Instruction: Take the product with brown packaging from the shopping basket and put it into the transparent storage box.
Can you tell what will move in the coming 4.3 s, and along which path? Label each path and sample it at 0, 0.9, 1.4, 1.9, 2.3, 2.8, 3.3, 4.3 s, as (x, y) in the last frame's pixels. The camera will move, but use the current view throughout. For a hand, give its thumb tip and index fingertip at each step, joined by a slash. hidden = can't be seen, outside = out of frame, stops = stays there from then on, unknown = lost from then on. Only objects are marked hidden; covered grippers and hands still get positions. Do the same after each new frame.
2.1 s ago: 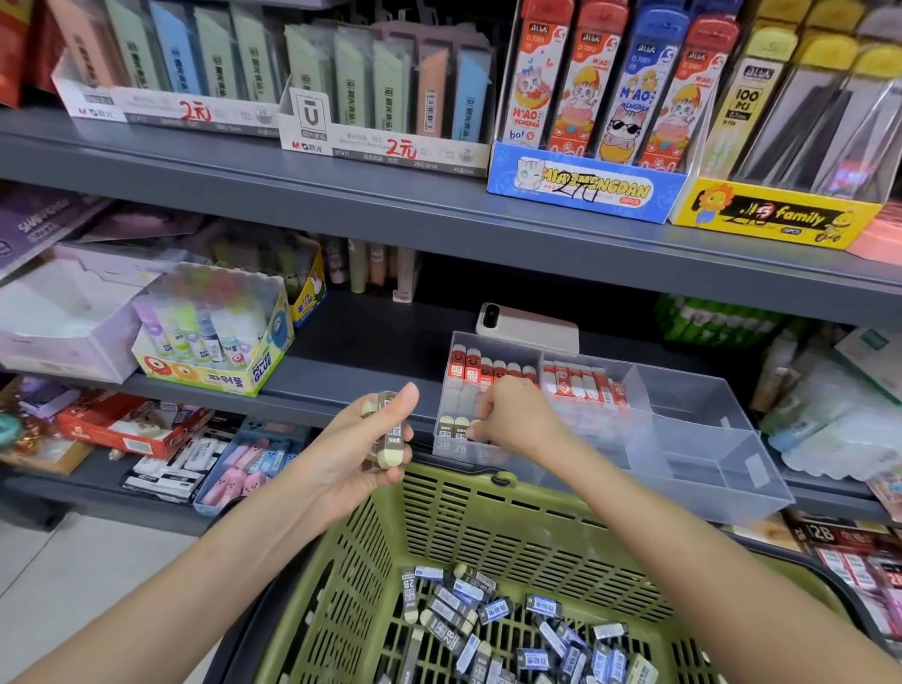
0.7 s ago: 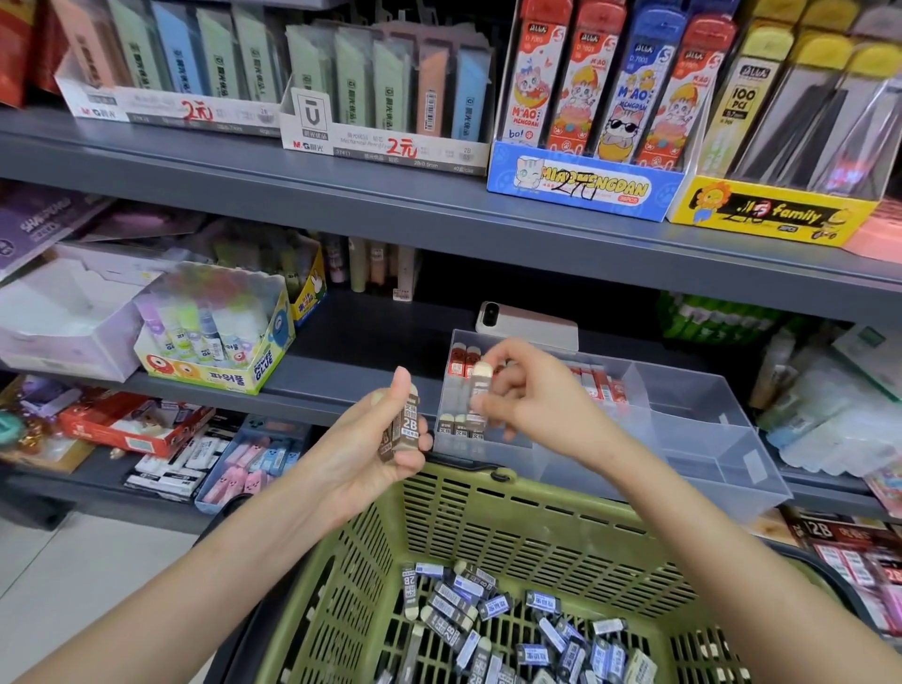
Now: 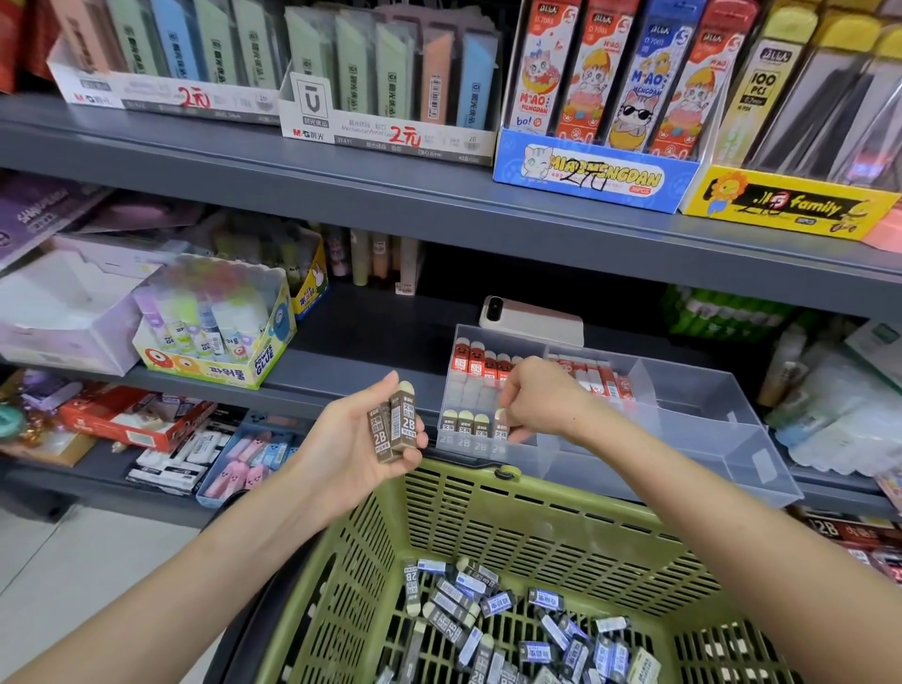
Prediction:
brown 2B eraser: (404, 416) (480, 387) (533, 433) stops
brown 2B eraser: hidden (412, 419) (410, 422) (431, 418) (455, 406) (516, 423) (526, 424) (520, 430)
brown 2B eraser: (382, 432) (394, 435) (387, 432) (396, 431) (398, 413) (402, 419) stops
left hand: (407, 381)/(418, 396) (430, 410)/(438, 399) (418, 406)/(421, 402) (433, 417)/(438, 409) (447, 414)/(435, 407) (402, 392)/(430, 391) (405, 401)/(430, 391) (412, 415)/(436, 392)
right hand: (510, 407)/(504, 406) (483, 377)/(481, 360) (520, 409)/(527, 410) (492, 391)/(481, 384) (461, 402)/(453, 393) (515, 400)/(509, 391) (522, 402)/(515, 392) (520, 408)/(515, 404)

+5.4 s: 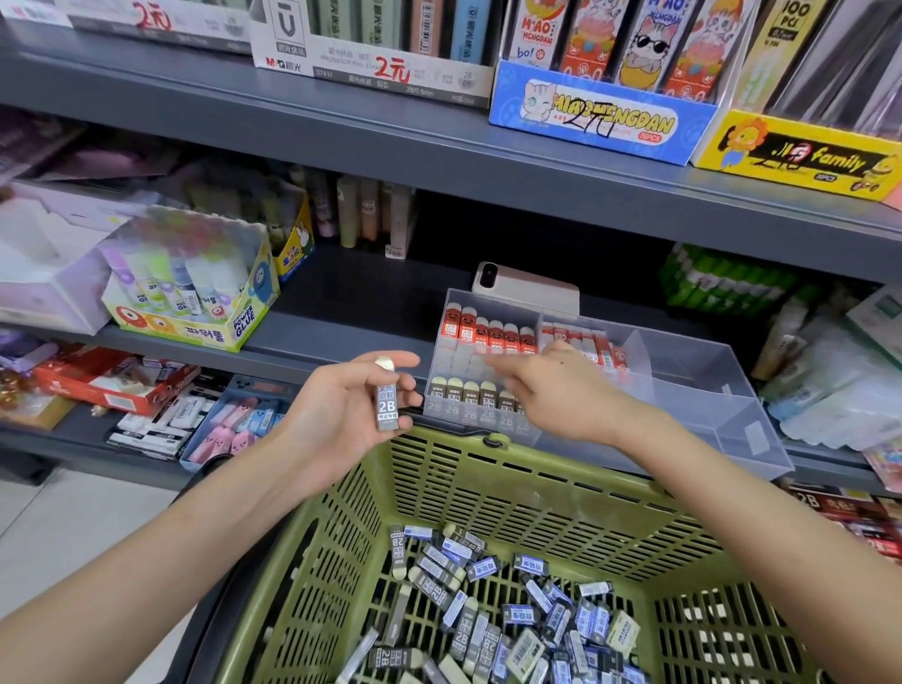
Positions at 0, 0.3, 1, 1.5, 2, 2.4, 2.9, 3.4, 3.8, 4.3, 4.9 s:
brown 2B eraser: (386, 396) (387, 396) (432, 349) (437, 385) stops
bunch of brown 2B erasers: hidden hidden hidden hidden hidden hidden (439, 563) (401, 580) (387, 578) (386, 577) (425, 586)
left hand: (395, 383)/(424, 362) (398, 382)/(426, 362) (417, 404)/(427, 339) (425, 407)/(435, 352) (387, 458)/(402, 412) (362, 553)/(381, 506) (433, 546)/(437, 502) (438, 554)/(446, 546) (424, 549)/(438, 541) (429, 550)/(437, 542) (441, 530)/(459, 559)
right hand: (509, 371)/(477, 348) (477, 380)/(493, 404) (436, 337)/(434, 340) (440, 383)/(443, 377) (471, 510)/(463, 503) (420, 598)/(453, 564) (424, 588)/(443, 597) (475, 608)/(469, 605) (488, 672)/(447, 596) (457, 667)/(463, 579) (385, 610)/(442, 577)

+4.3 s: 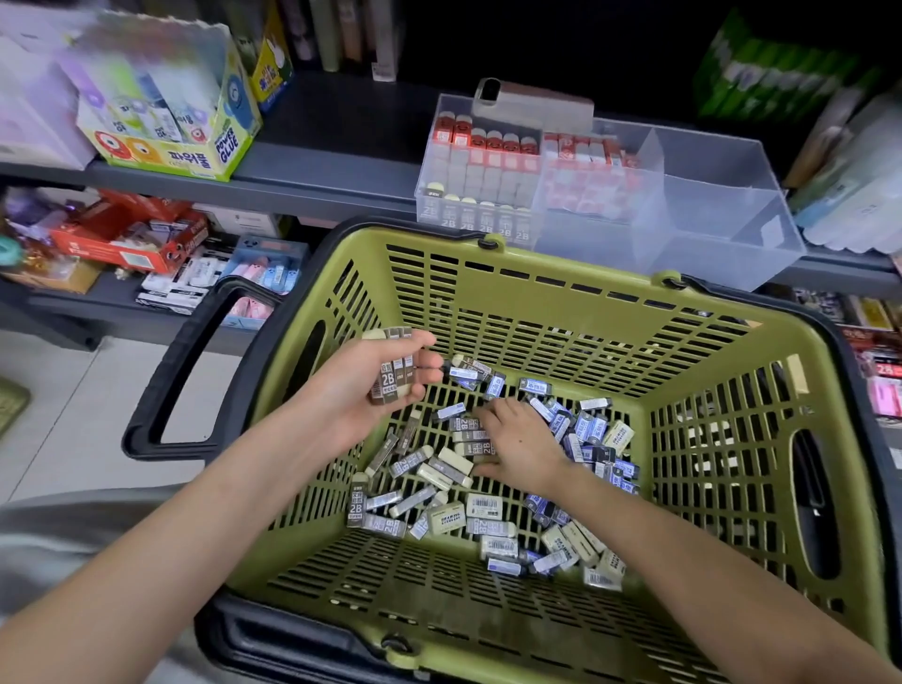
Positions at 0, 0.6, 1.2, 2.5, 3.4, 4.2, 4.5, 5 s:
bunch of brown 2B erasers: (392, 369) (424, 365) (390, 359) (391, 358) (352, 242) (343, 213) (359, 217) (355, 206)
brown 2B eraser: hidden hidden hidden hidden (495, 157) (450, 190) (443, 169) (443, 169)
brown 2B eraser: hidden hidden hidden hidden (410, 185) (383, 149) (399, 152) (484, 194)
left hand: (429, 345)/(437, 343) (434, 311)/(455, 346) (420, 328)/(420, 317) (421, 320)/(419, 315) (396, 178)/(396, 197) (368, 145)/(365, 161) (383, 150)/(377, 163) (372, 136)/(371, 154)
right hand: (468, 465)/(473, 401) (388, 382)/(440, 363) (445, 486)/(418, 438) (416, 463)/(419, 451) (509, 180)/(521, 169) (468, 192)/(453, 199) (439, 112)/(438, 165) (484, 170)/(477, 169)

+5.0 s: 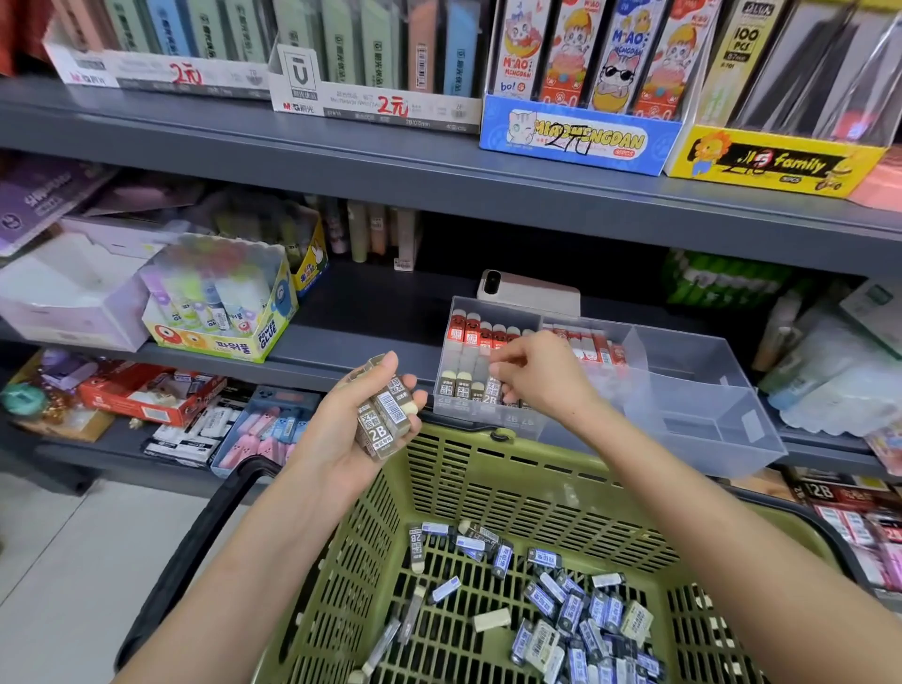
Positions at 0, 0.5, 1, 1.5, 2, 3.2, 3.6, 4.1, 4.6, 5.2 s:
bunch of brown 2B erasers: (383, 416) (396, 426) (397, 431) (389, 429) (390, 430) (409, 434) (407, 432) (413, 434) stops
brown 2B eraser: hidden (415, 404) (482, 350) (519, 386) (496, 389) stops
brown 2B eraser: hidden hidden hidden hidden hidden (533, 365) (515, 393) stops
brown 2B eraser: hidden hidden hidden hidden hidden hidden hidden hidden (450, 425) (565, 360)
left hand: (403, 363)/(399, 369) (415, 366)/(421, 377) (420, 365)/(434, 383) (409, 365)/(420, 380) (409, 362)/(420, 381) (411, 354)/(440, 399) (409, 354)/(438, 397) (408, 355)/(445, 399) (419, 354)/(482, 415) (437, 368)/(459, 411)
right hand: (492, 364)/(485, 360) (491, 357)/(484, 380) (487, 327)/(485, 334) (519, 366)/(515, 374) (516, 372)/(500, 371) (518, 347)/(527, 341) (502, 379)/(523, 372) (511, 365)/(513, 376) (443, 405)/(443, 393) (568, 363)/(546, 352)

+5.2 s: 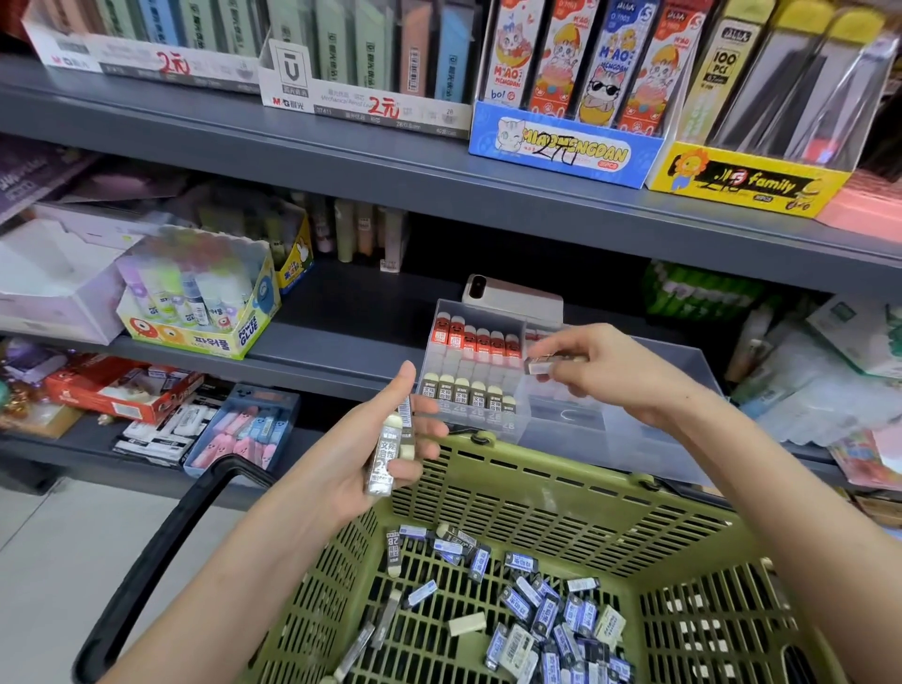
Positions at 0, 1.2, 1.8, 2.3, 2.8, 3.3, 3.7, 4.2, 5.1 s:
bunch of brown 2B erasers: (392, 441) (382, 439) (386, 439) (379, 436) (373, 414) hidden hidden hidden hidden
brown 2B eraser: (547, 365) (513, 398) stops
brown 2B eraser: (383, 456) (375, 449) (380, 451) (387, 445) (442, 376) (429, 382) stops
brown 2B eraser: hidden hidden hidden hidden hidden (391, 381) (456, 350) (446, 385) (447, 384)
brown 2B eraser: hidden hidden hidden hidden hidden (354, 372) (359, 376) (391, 378) (476, 369)
left hand: (419, 369)/(441, 412) (400, 362)/(428, 407) (400, 364)/(431, 409) (364, 370)/(416, 397) (363, 381)/(392, 389) (392, 377)/(394, 361) (364, 362)/(385, 362) (393, 367)/(397, 364) (428, 411)/(434, 370)
right hand: (550, 368)/(528, 356) (503, 368)/(496, 377) (501, 362)/(481, 352) (374, 438)/(368, 397) (443, 354)/(450, 351) (423, 337)/(419, 360) (470, 324)/(460, 339) (452, 380)/(458, 389) (465, 365)/(481, 344)

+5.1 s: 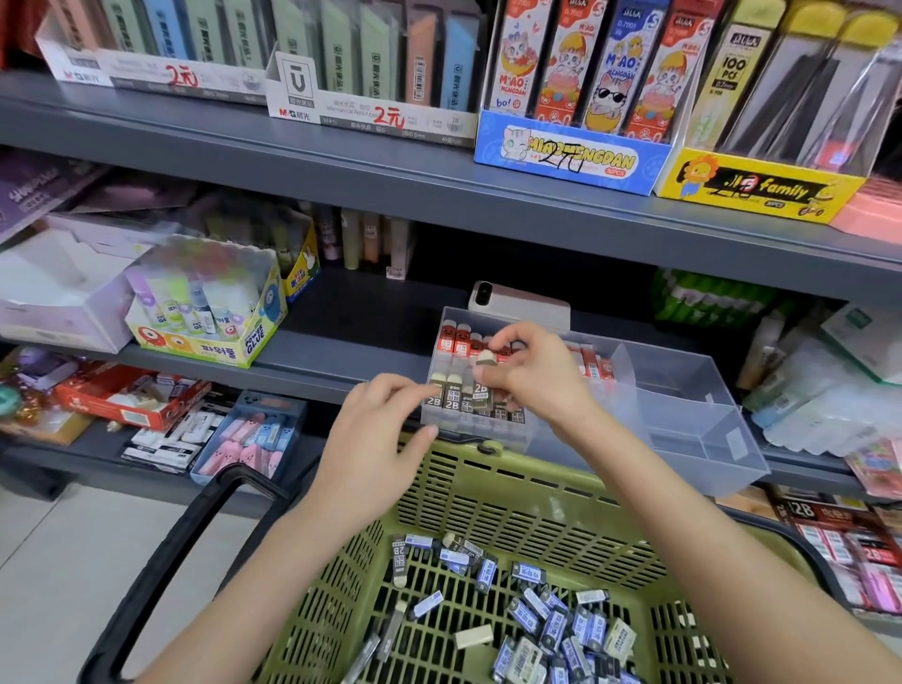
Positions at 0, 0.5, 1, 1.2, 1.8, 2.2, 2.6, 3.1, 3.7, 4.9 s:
brown 2B eraser: (482, 378) (470, 395) stops
handful of brown 2B erasers: hidden hidden hidden hidden (447, 572) (403, 555) (395, 540) (311, 516) (321, 559) (306, 566)
left hand: (433, 420)/(439, 379) (429, 439)/(440, 393) (371, 503)/(387, 459) (347, 550)/(362, 513) (360, 553)/(370, 519) (335, 542)/(365, 505) (356, 531)/(367, 487) (350, 496)/(353, 468) (369, 552)/(370, 509) (325, 504)/(317, 501)
right hand: (471, 374)/(488, 353) (463, 388)/(467, 384) (481, 549)/(477, 540) (464, 564)/(471, 539) (444, 583)/(453, 574) (405, 565)/(408, 572) (387, 561)/(385, 562) (393, 626)/(377, 601) (388, 641)/(391, 612) outside

